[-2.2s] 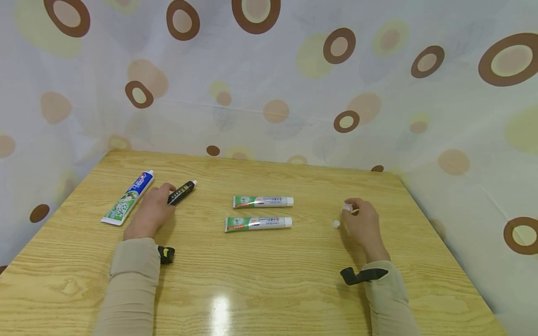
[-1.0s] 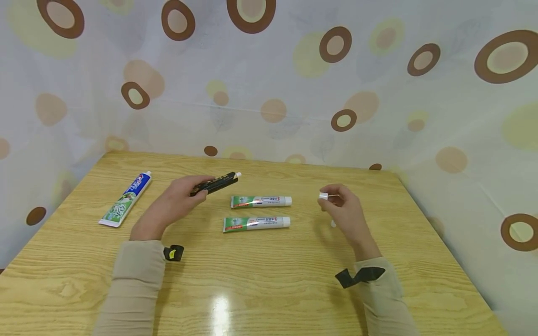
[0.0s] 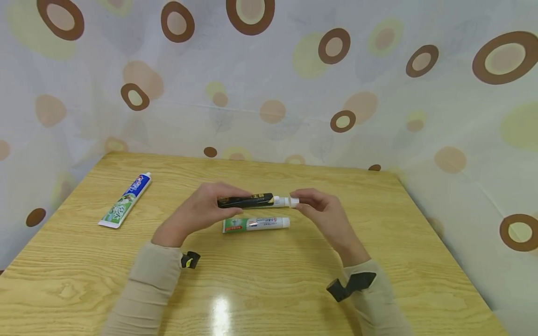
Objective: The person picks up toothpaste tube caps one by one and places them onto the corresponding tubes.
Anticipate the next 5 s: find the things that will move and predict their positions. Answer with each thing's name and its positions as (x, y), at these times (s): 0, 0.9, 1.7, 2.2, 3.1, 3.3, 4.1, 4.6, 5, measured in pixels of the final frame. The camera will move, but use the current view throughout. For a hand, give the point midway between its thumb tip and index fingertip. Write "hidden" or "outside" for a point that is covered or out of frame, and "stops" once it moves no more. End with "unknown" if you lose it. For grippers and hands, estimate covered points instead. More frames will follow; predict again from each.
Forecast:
left hand: (254, 204) (263, 210) stops

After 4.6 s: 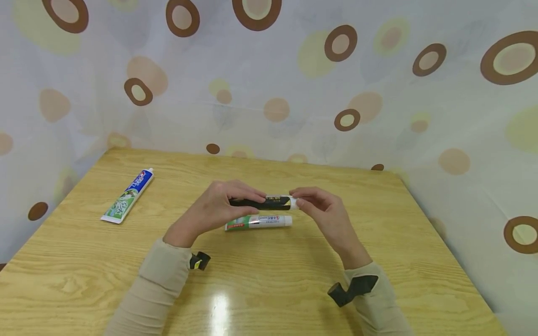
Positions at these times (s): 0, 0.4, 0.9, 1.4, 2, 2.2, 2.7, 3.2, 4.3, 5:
black toothpaste tube: (260, 203) (260, 202) (259, 202) (259, 202) (259, 203) (261, 204) (260, 207) (262, 217) (261, 241) (260, 246)
wide white toothpaste cap: (294, 203) (294, 202) (294, 202) (294, 201) (294, 203) (296, 204) (295, 206) (299, 217) (295, 242) (295, 244)
left hand: (268, 208) (267, 207) (268, 207) (266, 206) (268, 207) (270, 208) (268, 210) (266, 220) (266, 242) (267, 240)
right hand: (299, 197) (299, 195) (299, 196) (298, 197) (298, 198) (299, 199) (299, 201) (300, 211) (296, 236) (306, 223)

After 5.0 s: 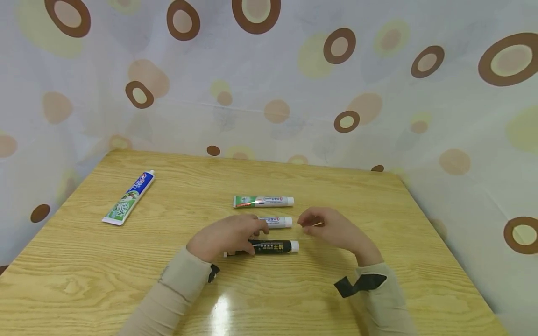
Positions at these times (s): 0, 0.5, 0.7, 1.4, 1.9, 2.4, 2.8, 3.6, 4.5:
blue and green toothpaste tube: (129, 198) (129, 198) (129, 198) (132, 197) (135, 195) (136, 194) (143, 187) (191, 172) (230, 187)
small white toothpaste cap: hidden hidden hidden (336, 224) (332, 226) (330, 226) (329, 223) (328, 204) (311, 198)
left hand: (267, 241) (230, 203) (204, 190) (154, 191) (148, 197) (148, 193) (157, 183) (205, 170) (240, 188)
right hand: (306, 224) (324, 210) (327, 210) (329, 223) (332, 224) (331, 224) (331, 218) (328, 200) (314, 195)

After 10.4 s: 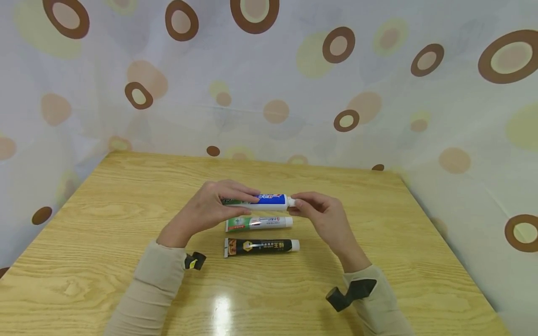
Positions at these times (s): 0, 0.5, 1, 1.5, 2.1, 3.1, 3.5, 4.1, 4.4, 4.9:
blue and green toothpaste tube: (254, 202) (254, 202) (255, 204) (255, 203) (256, 203) (256, 202) (256, 203) (256, 203) (255, 204) (257, 214)
small white toothpaste cap: (292, 202) (292, 203) (294, 205) (293, 204) (292, 205) (294, 204) (293, 205) (293, 205) (292, 204) (294, 214)
left hand: (261, 207) (262, 207) (263, 208) (263, 208) (263, 207) (264, 207) (264, 207) (264, 207) (263, 209) (262, 220)
right hand: (298, 199) (297, 201) (299, 200) (298, 201) (298, 200) (298, 202) (299, 202) (299, 202) (298, 202) (301, 211)

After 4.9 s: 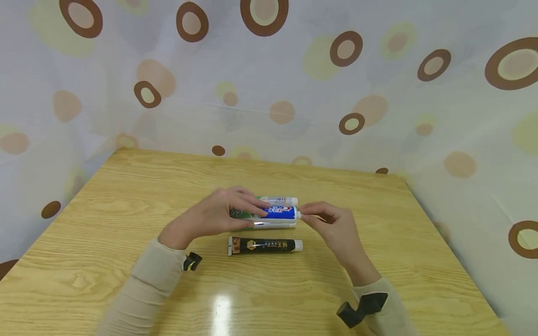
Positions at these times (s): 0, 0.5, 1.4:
blue and green toothpaste tube: (262, 214) (263, 241) (264, 267)
small white toothpaste cap: (299, 215) (300, 242) (302, 268)
left hand: (267, 220) (267, 246) (271, 271)
right hand: (306, 212) (305, 236) (307, 263)

